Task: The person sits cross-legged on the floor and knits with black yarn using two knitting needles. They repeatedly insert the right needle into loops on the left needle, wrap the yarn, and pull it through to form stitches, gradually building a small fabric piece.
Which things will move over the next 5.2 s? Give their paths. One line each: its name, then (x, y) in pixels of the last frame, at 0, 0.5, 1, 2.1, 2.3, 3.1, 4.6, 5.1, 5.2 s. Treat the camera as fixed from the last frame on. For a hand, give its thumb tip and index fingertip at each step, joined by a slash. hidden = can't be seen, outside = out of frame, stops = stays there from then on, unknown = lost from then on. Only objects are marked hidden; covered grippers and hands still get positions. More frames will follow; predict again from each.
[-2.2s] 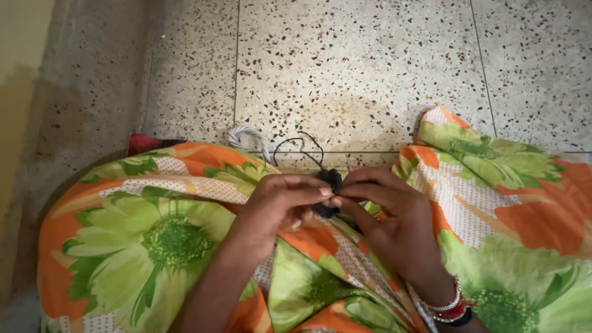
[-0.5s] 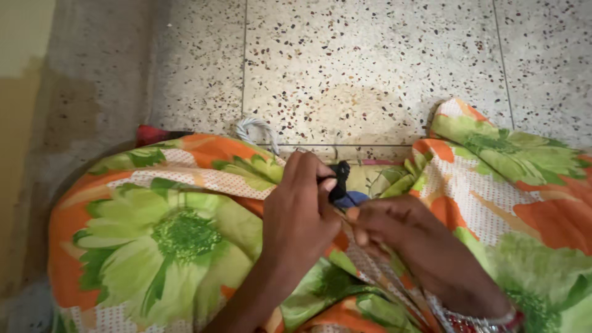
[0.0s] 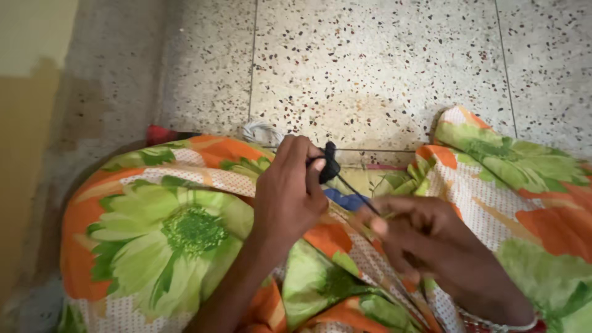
black charger-like block with bundled thin black cord: (327, 166) (343, 189) (335, 179) (344, 175) (353, 175) (354, 191) (345, 203) (347, 198) (348, 198)
left hand: (318, 160)/(312, 158) (336, 181)/(338, 177) (331, 175)/(329, 170) (340, 170)/(334, 167) (349, 179)/(344, 174) (365, 190)/(357, 179) (368, 221)/(362, 205) (352, 202)/(364, 187) (355, 201)/(365, 188)
right hand: (382, 220)/(369, 227) (538, 227)/(491, 221) (475, 175)/(456, 168) (357, 183)/(359, 171) (370, 176)/(367, 162) (375, 180)/(371, 171) (374, 192)/(368, 187) (374, 188)/(364, 185) (372, 188)/(361, 185)

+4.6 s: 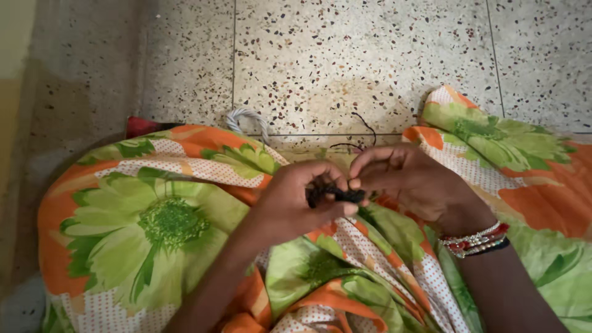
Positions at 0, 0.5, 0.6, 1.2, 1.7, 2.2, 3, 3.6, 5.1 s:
black charger-like block with bundled thin black cord: (331, 193) (333, 188) (334, 188) (314, 176) (289, 156) (229, 131) (317, 167) (320, 165) (332, 171)
left hand: (353, 210)/(348, 194) (337, 192)/(349, 177) (340, 191)/(350, 177) (317, 169)/(310, 163) (274, 151)/(270, 126) (186, 107)/(191, 99) (323, 164)/(320, 153) (327, 163)/(323, 151) (321, 162)/(326, 155)
right hand: (361, 181)/(355, 177) (361, 178)/(351, 175) (358, 177)/(348, 175) (467, 115)/(464, 110) (454, 113)/(448, 119) (448, 125)/(451, 118) (363, 150)/(354, 152) (355, 157)/(343, 163) (346, 173)/(340, 176)

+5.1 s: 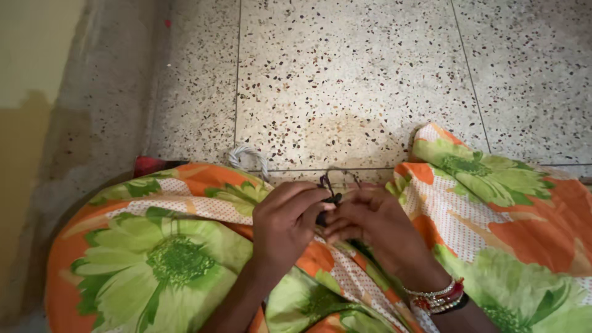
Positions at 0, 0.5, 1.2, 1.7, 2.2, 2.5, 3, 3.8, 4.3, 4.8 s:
black charger-like block with bundled thin black cord: (328, 205) (281, 175) (299, 189) (313, 193) (316, 204) (313, 204) (312, 197) (336, 223) (340, 226) (328, 212)
left hand: (318, 198)/(322, 191) (274, 168)/(268, 158) (303, 188)/(300, 179) (319, 193)/(316, 186) (322, 190)/(322, 195) (331, 203)/(321, 195) (315, 186)/(309, 184) (332, 201)/(340, 212) (340, 205)/(343, 212) (331, 197)/(334, 201)
right hand: (342, 207)/(336, 209) (529, 166)/(509, 174) (371, 185)/(377, 159) (335, 196)/(337, 192) (351, 197)/(343, 198) (354, 194)/(344, 196) (327, 216)/(328, 211) (370, 193)/(357, 203) (370, 192)/(361, 195) (364, 206)/(358, 192)

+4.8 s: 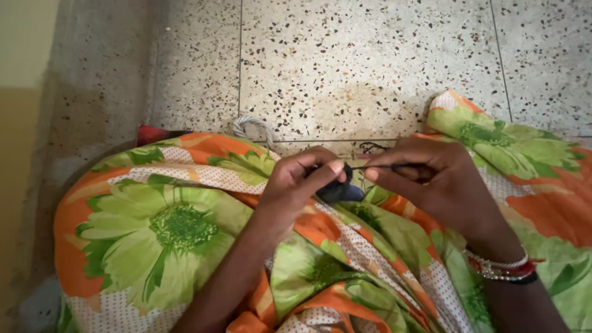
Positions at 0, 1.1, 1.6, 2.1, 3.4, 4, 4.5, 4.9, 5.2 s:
black charger-like block with bundled thin black cord: (335, 184) (340, 179) (348, 186) (344, 183) (350, 184) (343, 158) (338, 164) (345, 165) (341, 162)
left hand: (339, 169)/(342, 174) (349, 175)/(352, 168) (357, 186)/(355, 174) (343, 167)/(351, 165) (330, 180)/(346, 158) (337, 150)/(332, 144) (329, 164)/(335, 157) (337, 172)/(339, 169) (328, 165)/(332, 162)
right hand: (373, 178)/(367, 164) (374, 167)/(364, 163) (372, 162)/(366, 159) (361, 166)/(359, 157) (358, 182)/(357, 167) (350, 175)/(359, 160) (352, 170)/(356, 164) (357, 167)/(353, 166) (349, 175)/(355, 161)

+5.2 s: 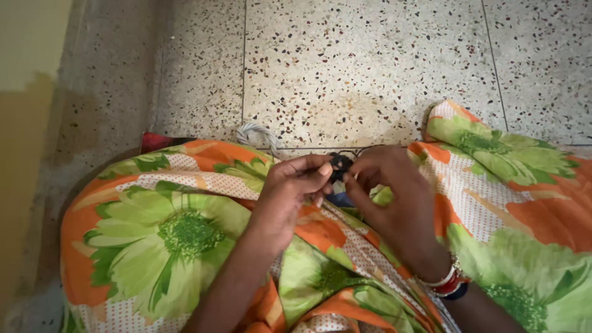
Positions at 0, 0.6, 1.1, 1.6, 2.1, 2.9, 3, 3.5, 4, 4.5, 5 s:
black charger-like block with bundled thin black cord: (339, 167) (337, 163) (342, 175) (348, 182) (351, 185) (347, 187) (347, 187) (347, 183) (354, 187) (331, 152) (328, 159)
left hand: (327, 171)/(331, 168) (331, 177)/(333, 172) (335, 173)/(335, 171) (342, 179)/(346, 181) (345, 181)/(346, 171) (324, 188)/(340, 157) (326, 185)/(340, 160) (341, 168)/(336, 158) (344, 176)/(346, 164) (320, 156)/(320, 133) (324, 154)/(328, 138)
right hand: (348, 181)/(355, 166) (353, 191)/(349, 174) (350, 186)/(358, 174) (360, 175)/(366, 163) (360, 178)/(367, 163) (361, 181)/(361, 160) (360, 179)/(361, 158) (357, 157)/(355, 155) (379, 164)/(381, 166) (332, 166)/(342, 160) (352, 136)/(346, 152)

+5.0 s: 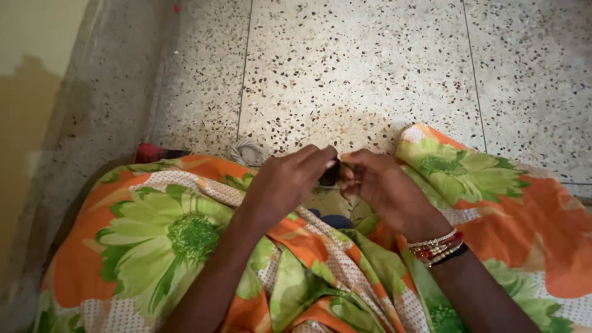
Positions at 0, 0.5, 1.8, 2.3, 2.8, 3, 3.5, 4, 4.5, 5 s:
black charger-like block with bundled thin black cord: (329, 172) (326, 165) (307, 158) (325, 169) (327, 172) (326, 170) (331, 178) (333, 177) (327, 169) (325, 173)
left hand: (326, 167)/(331, 153) (321, 158)/(322, 144) (304, 144)/(304, 136) (325, 157)/(326, 150) (324, 165)/(321, 163) (324, 164)/(320, 162) (332, 166)/(332, 169) (327, 165)/(330, 164) (321, 163)/(324, 163) (324, 167)/(324, 164)
right hand: (352, 153)/(346, 167) (364, 142)/(366, 169) (475, 118)/(454, 126) (345, 163)/(346, 146) (341, 165)/(341, 160) (342, 163)/(340, 160) (343, 161)/(337, 161) (342, 165)/(335, 157) (330, 179)/(334, 164) (332, 177)/(333, 163)

